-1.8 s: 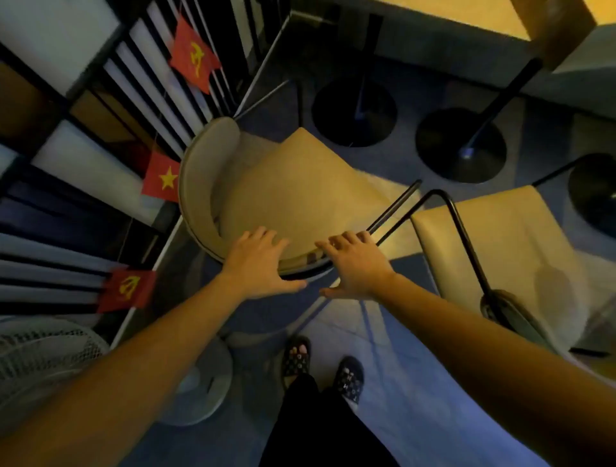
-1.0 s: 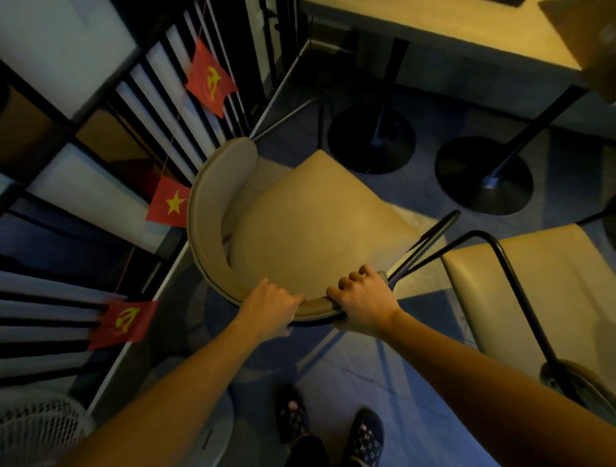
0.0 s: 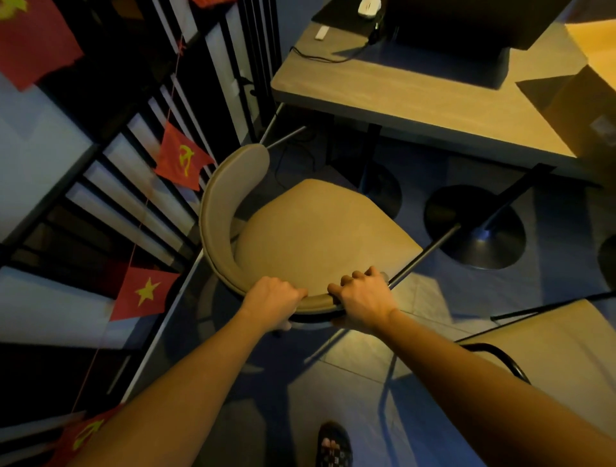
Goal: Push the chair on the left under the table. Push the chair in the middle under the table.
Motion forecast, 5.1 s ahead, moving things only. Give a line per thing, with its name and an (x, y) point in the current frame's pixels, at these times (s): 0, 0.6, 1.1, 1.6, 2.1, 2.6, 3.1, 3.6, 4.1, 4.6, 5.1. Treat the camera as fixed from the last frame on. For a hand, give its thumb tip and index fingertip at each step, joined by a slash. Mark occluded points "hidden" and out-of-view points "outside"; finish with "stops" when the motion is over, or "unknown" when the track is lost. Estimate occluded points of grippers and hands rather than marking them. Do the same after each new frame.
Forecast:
beige padded armchair with black frame: (558, 361) (558, 361) (558, 361) (558, 361) (558, 361) (538, 386) (533, 348) (533, 324) (520, 308) stops
left hand: (289, 322)/(296, 294) (316, 386)/(334, 290) outside outside outside outside outside outside outside unknown
right hand: (328, 318)/(335, 293) (361, 386)/(369, 296) outside outside outside outside outside outside outside outside outside

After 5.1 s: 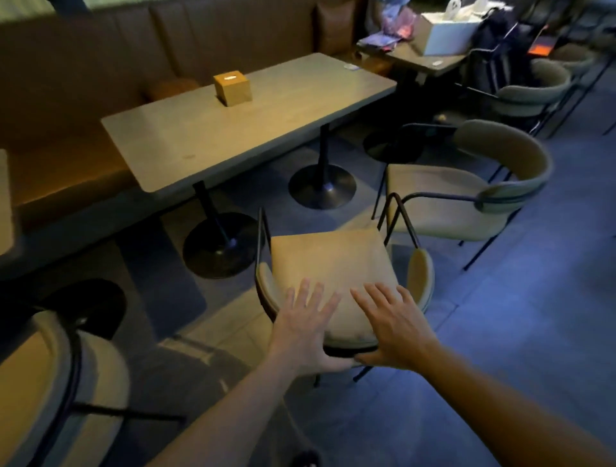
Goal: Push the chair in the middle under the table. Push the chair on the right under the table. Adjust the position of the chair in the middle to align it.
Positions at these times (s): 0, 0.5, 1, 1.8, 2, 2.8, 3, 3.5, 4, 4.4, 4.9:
beige padded armchair with black frame: (335, 274) (333, 292) (326, 283) (291, 271) (290, 269) (282, 269) stops
beige padded armchair with black frame: (452, 197) (452, 197) (452, 197) (452, 197) (452, 197) (452, 197) (452, 197) (452, 197) (452, 197) (451, 188) (449, 172)
left hand: (353, 359)/(340, 286) (358, 355)/(333, 337) (327, 341)/(303, 327) (259, 317)/(236, 304) (260, 322)/(255, 280) (459, 218)/(436, 158) (506, 187)/(491, 130) (552, 158)/(539, 121) (554, 178)/(523, 158) (541, 182)/(518, 187) (520, 172)/(500, 176)
right hand: (352, 356)/(356, 289) (377, 352)/(388, 331) (350, 345)/(356, 325) (283, 322)/(287, 301) (276, 321)/(276, 279) (449, 218)/(456, 159) (495, 191)/(502, 139) (538, 163)/(536, 130) (553, 181)/(532, 156) (549, 188)/(540, 178) (527, 175)/(523, 167)

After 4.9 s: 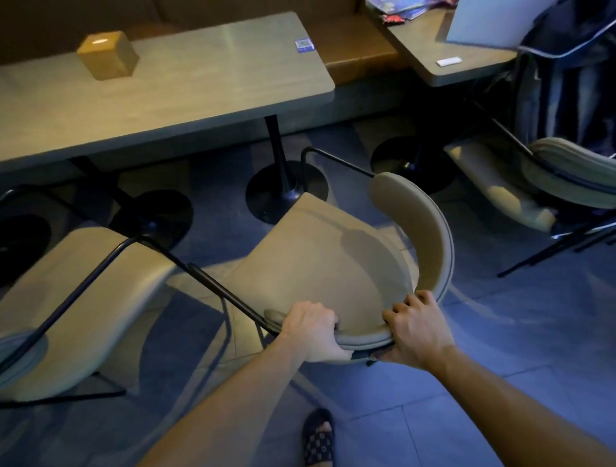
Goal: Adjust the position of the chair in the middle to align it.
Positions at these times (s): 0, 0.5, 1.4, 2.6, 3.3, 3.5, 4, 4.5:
beige padded armchair with black frame: (327, 270) (313, 227) (327, 196) (325, 222) (324, 242) (322, 236) (311, 213) (302, 220)
left hand: (352, 353)/(328, 337) (332, 287)/(314, 278) (374, 245)/(335, 204) (397, 257)/(382, 252) (336, 307)/(325, 289) (328, 296)/(318, 280) (318, 257)/(309, 241) (270, 239)/(232, 178)
right hand: (377, 361)/(402, 335) (352, 294)/(372, 271) (380, 254)/(369, 190) (411, 248)/(407, 228) (372, 298)/(372, 274) (367, 282)/(370, 261) (349, 242)/(355, 223) (284, 228)/(266, 170)

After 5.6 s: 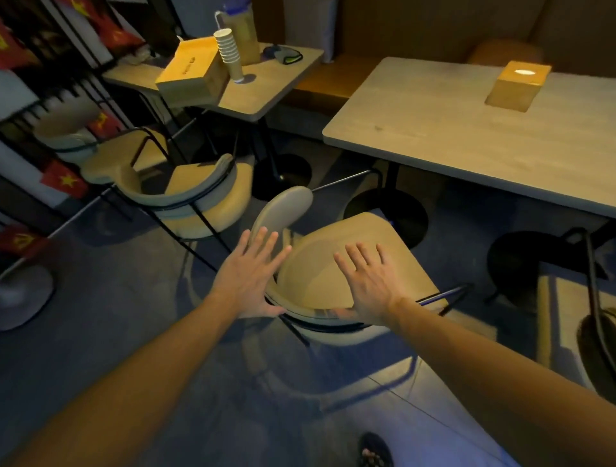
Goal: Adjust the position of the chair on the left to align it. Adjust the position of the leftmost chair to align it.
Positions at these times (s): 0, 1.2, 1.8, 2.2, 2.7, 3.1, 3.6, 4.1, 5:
beige padded armchair with black frame: (342, 270) (346, 274) (343, 272) (339, 252) (347, 242) (279, 198) stops
left hand: (293, 307)/(289, 240) (253, 269)/(265, 251) (276, 301)/(280, 277) (289, 279)/(285, 258) (301, 267)/(299, 245) (282, 256)/(296, 218) (185, 206)/(187, 162) (106, 193)/(104, 162) (153, 205)/(147, 203)
right hand: (325, 308)/(335, 249) (271, 300)/(289, 300) (318, 321)/(326, 314) (335, 290)/(342, 285) (341, 279)/(350, 267) (307, 271)/(329, 234) (211, 208)/(224, 165) (127, 183)/(134, 148) (178, 200)/(195, 195)

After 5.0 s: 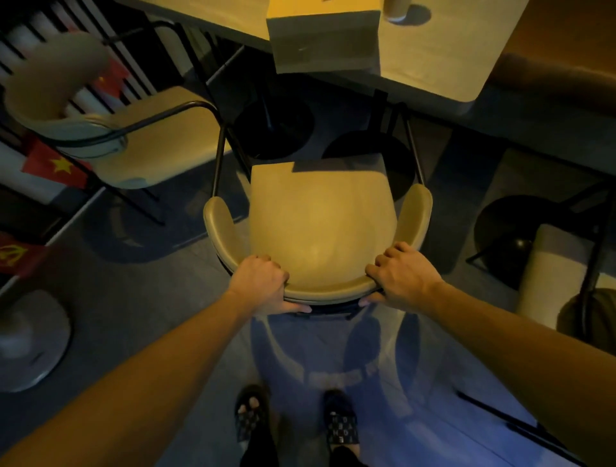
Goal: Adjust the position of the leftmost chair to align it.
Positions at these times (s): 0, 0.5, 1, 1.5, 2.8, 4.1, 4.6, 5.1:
beige padded armchair with black frame: (154, 140) (154, 140) (154, 140) (154, 140) (154, 140) (160, 134) (168, 134) (178, 133)
beige padded armchair with black frame: (322, 226) (333, 221) (342, 214) (329, 209) stops
left hand: (312, 312)/(276, 287) (272, 292)/(250, 260) (264, 265)/(236, 235) (199, 243)/(197, 172) outside (9, 116)/(36, 103) (46, 128)/(57, 118) (68, 126)/(72, 120)
right hand: (360, 300)/(372, 273) (320, 296)/(348, 282) (306, 277)/(336, 269) (240, 253)/(282, 203) outside (36, 129)/(55, 127) (86, 133)/(93, 125) (104, 128)/(111, 120)

